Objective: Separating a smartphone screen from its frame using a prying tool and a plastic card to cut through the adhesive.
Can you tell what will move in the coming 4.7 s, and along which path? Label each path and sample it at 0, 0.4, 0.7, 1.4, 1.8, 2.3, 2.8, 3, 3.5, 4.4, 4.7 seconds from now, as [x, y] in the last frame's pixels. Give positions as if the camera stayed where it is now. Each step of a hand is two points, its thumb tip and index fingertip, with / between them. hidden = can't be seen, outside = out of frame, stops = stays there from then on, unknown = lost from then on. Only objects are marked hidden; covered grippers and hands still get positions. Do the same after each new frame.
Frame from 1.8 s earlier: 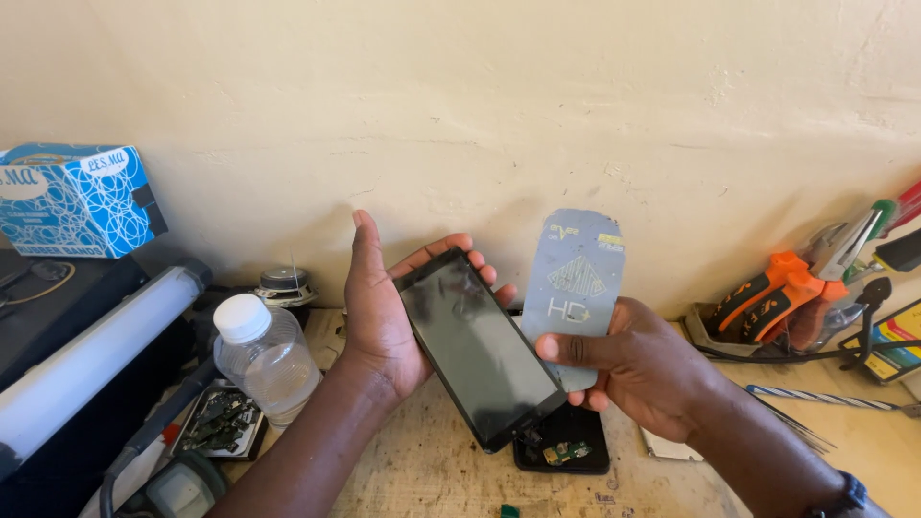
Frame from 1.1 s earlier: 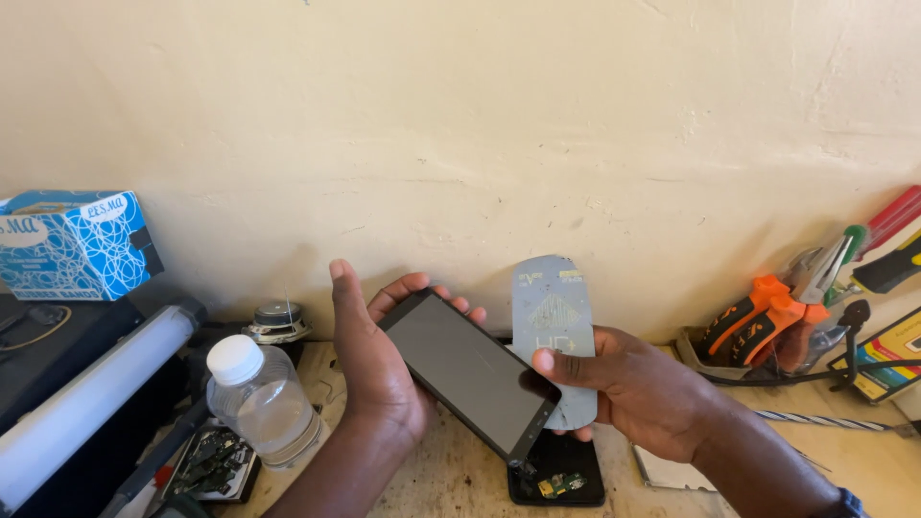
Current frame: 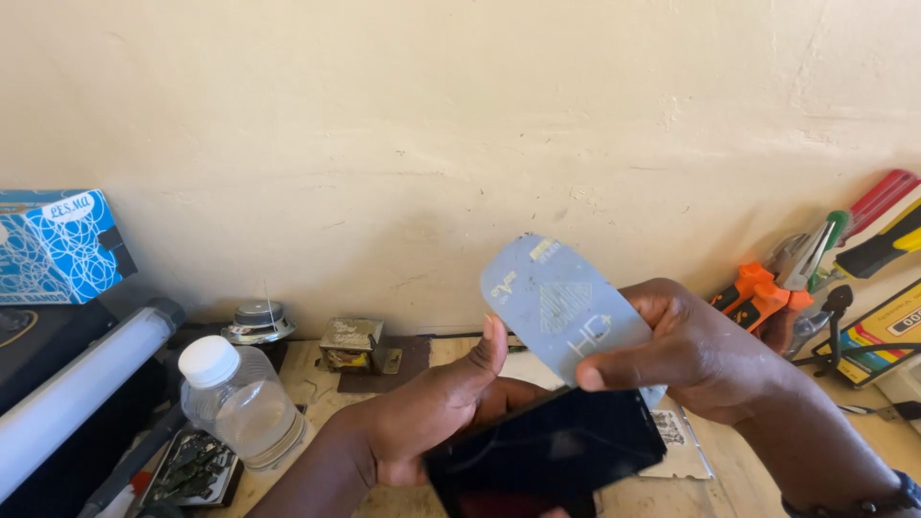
blue-grey HD prying card: [567, 314] [551, 251] [577, 226] [529, 286] [524, 303] [523, 302] [545, 285] [583, 293] [600, 397] stops
phone screen with orange flex cable: [547, 453] [525, 399] [502, 348] [478, 319] [470, 322] [468, 314] [481, 320] [491, 326] [529, 317] [546, 325] [549, 325]
black and grey phone frame: [547, 450] [525, 399] [502, 348] [476, 319] [470, 322] [468, 314] [476, 320] [481, 326] [509, 306] [503, 317] [496, 318]
left hand: [495, 311]/[590, 429] [507, 319]/[576, 412] [469, 284]/[559, 325] [418, 278]/[486, 283] [413, 273]/[473, 283] [413, 270]/[462, 289] [430, 273]/[498, 276] [446, 282]/[505, 285] [502, 318]/[527, 285] [531, 341]/[511, 269] [518, 342]/[511, 264]
right hand: [581, 375]/[599, 369] [591, 284]/[573, 297] [591, 275]/[574, 279] [530, 353]/[536, 340] [526, 369]/[529, 355] [524, 375]/[525, 362] [558, 338]/[549, 336] [627, 349]/[611, 342] [607, 321]/[607, 298] [506, 394]/[485, 295] [514, 388]/[514, 317]

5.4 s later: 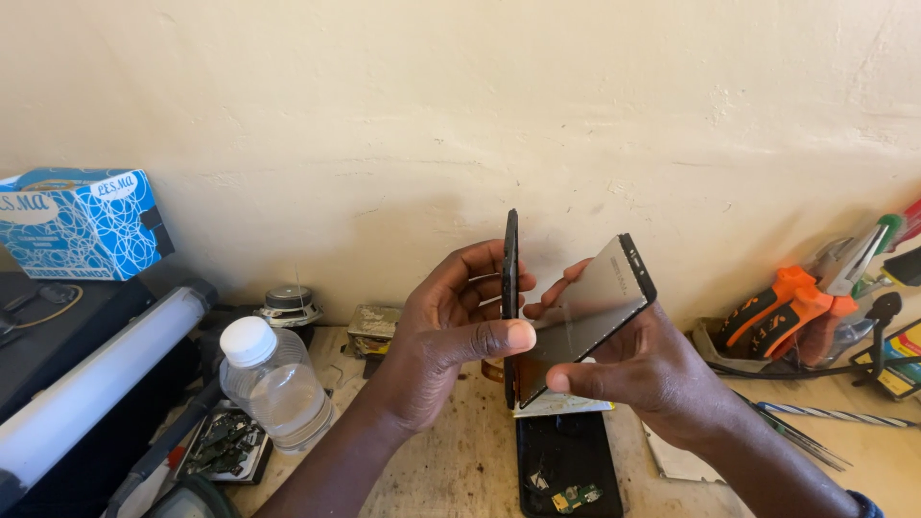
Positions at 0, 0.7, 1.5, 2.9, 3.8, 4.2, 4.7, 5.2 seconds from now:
phone screen with orange flex cable: [587, 314] [603, 307] [622, 304] [646, 291] [665, 291] [634, 297] [645, 288] [661, 278]
black and grey phone frame: [511, 305] [497, 297] [489, 291] [587, 317] [608, 299] [584, 302] [541, 279] [517, 277]
left hand: [523, 336]/[517, 256] [507, 323]/[500, 253] [489, 321]/[492, 246] [536, 334]/[559, 294] [547, 334]/[569, 352] [592, 391]/[559, 338] [552, 372]/[533, 261] [542, 374]/[535, 263]
right hand: [548, 378]/[541, 310] [573, 364]/[571, 283] [584, 364]/[595, 275] [622, 345]/[558, 289] [629, 337]/[576, 275] [601, 352]/[567, 285] [633, 332]/[609, 236] [626, 342]/[631, 223]

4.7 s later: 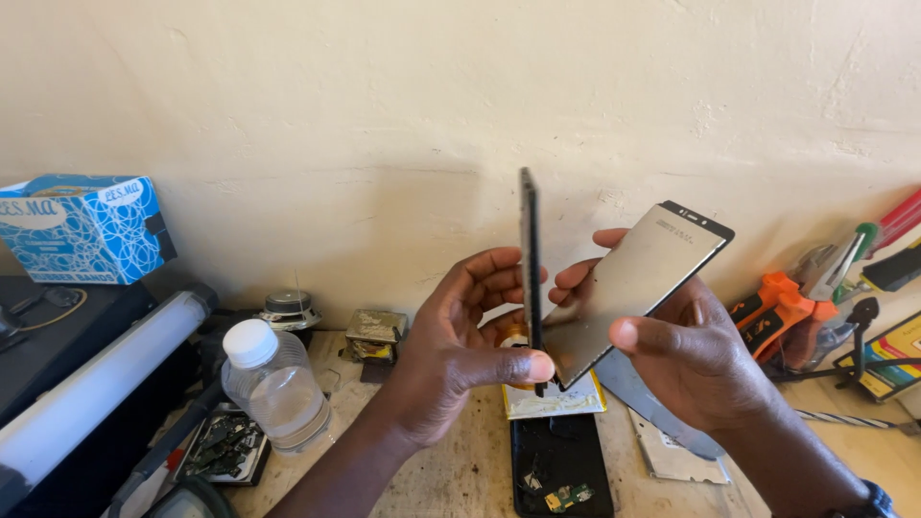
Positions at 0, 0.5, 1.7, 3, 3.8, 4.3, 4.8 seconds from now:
black and grey phone frame: [532, 281] [509, 278] [549, 292] [573, 300] [550, 296] [558, 303] [560, 310]
left hand: [542, 368]/[524, 263] [533, 371]/[526, 265] [554, 376]/[552, 259] [560, 373]/[552, 276] [563, 383]/[545, 267] [568, 388]/[546, 289] [566, 383]/[530, 255]
right hand: [619, 330]/[597, 240] [612, 340]/[618, 227] [611, 335]/[589, 239] [600, 329]/[562, 285] [610, 319]/[565, 266] [607, 324]/[562, 286] [594, 336]/[551, 279]

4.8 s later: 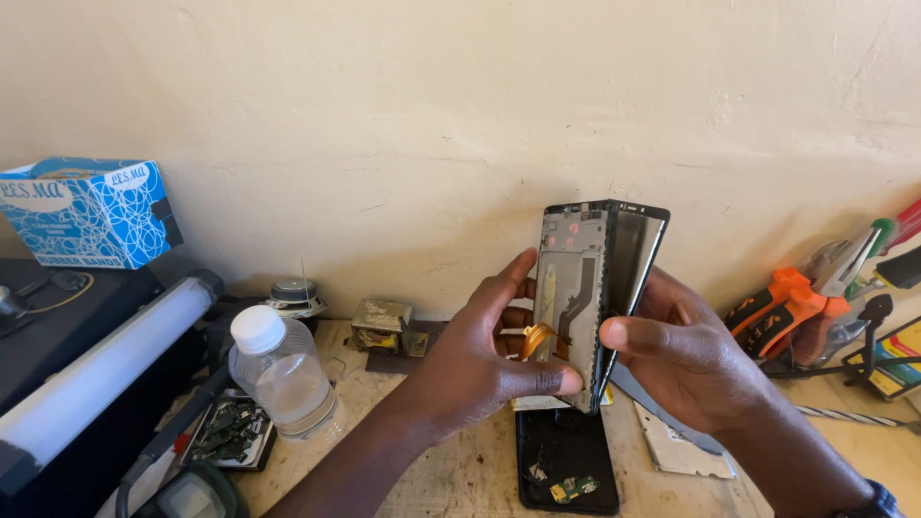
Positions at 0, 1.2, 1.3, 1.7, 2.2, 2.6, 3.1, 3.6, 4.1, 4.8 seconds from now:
phone screen with orange flex cable: [629, 281] [618, 285] [625, 280] [683, 249] [687, 248] [690, 248] [707, 241] stops
black and grey phone frame: [573, 302] [535, 307] [528, 303] [523, 307] [517, 320] [510, 318] [506, 303] [514, 297] [518, 294] [540, 310]
left hand: [580, 376]/[543, 246] [548, 362]/[558, 272] [542, 359]/[551, 266] [532, 353]/[542, 273] [536, 367]/[531, 271] [534, 371]/[523, 274] [534, 361]/[514, 257] [543, 351]/[516, 244] [541, 324]/[514, 236] [558, 315]/[534, 251]
right hand: [609, 329]/[564, 271] [605, 315]/[590, 239] [616, 307]/[598, 234] [669, 281]/[650, 206] [666, 273]/[666, 207] [671, 269]/[671, 207] [678, 267]/[688, 203] [673, 269]/[691, 205] [678, 268]/[687, 205] [671, 275]/[685, 207]

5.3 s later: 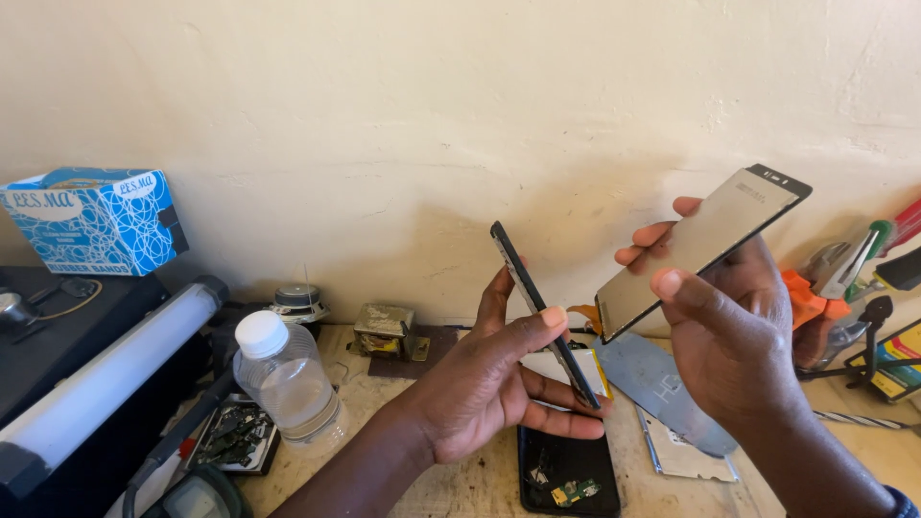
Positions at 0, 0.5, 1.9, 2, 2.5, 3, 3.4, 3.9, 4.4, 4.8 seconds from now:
phone screen with orange flex cable: [699, 250] [714, 247] [708, 250] [706, 249] [694, 249] [725, 241] [787, 220] [698, 269] [611, 345] [580, 373]
black and grey phone frame: [544, 314] [539, 309] [504, 284] [505, 284] [519, 281] [519, 280] [517, 293] [493, 392] [459, 413] [459, 439]
left hand: [557, 317]/[543, 268] [551, 313]/[521, 253] [511, 311]/[518, 235] [510, 312]/[518, 234] [533, 309]/[515, 225] [536, 303]/[503, 228] [528, 308]/[523, 269] [518, 396]/[497, 315] [487, 460]/[431, 406] [499, 385]/[438, 394]
right hand: [669, 282]/[678, 213] [684, 278]/[689, 209] [672, 300]/[675, 200] [668, 299]/[678, 199] [644, 306]/[684, 204] [695, 287]/[696, 198] [757, 256]/[752, 185] [738, 290]/[639, 219] [652, 353]/[558, 302] [587, 357]/[537, 331]

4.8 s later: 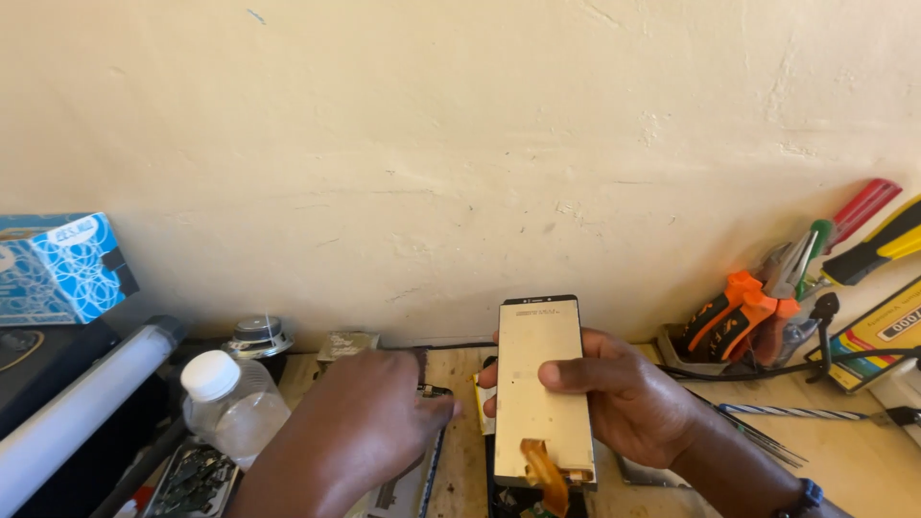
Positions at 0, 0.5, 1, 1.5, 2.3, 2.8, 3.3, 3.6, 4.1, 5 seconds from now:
phone screen with orange flex cable: [543, 388] [565, 380] [579, 373] [569, 382] [548, 411] [540, 424] [552, 422] [559, 422] [546, 429] [517, 395]
black and grey phone frame: [410, 472] [385, 438] stops
left hand: [462, 406]/[402, 419] [514, 354]/[514, 360] [523, 408]/[560, 378] [595, 430]/[607, 417] [557, 350]/[568, 332] [555, 381]/[572, 356] [575, 404]/[587, 381] [581, 412]/[595, 390] [568, 400]/[587, 373] [486, 293]/[552, 326]
right hand: [546, 374]/[501, 348] [544, 341]/[546, 357] [556, 330]/[572, 351] [591, 290]/[536, 366] [595, 313]/[570, 308] [600, 322]/[566, 329] [591, 346]/[580, 350] [597, 329]/[585, 351] [589, 354]/[566, 363] [535, 417]/[546, 417]

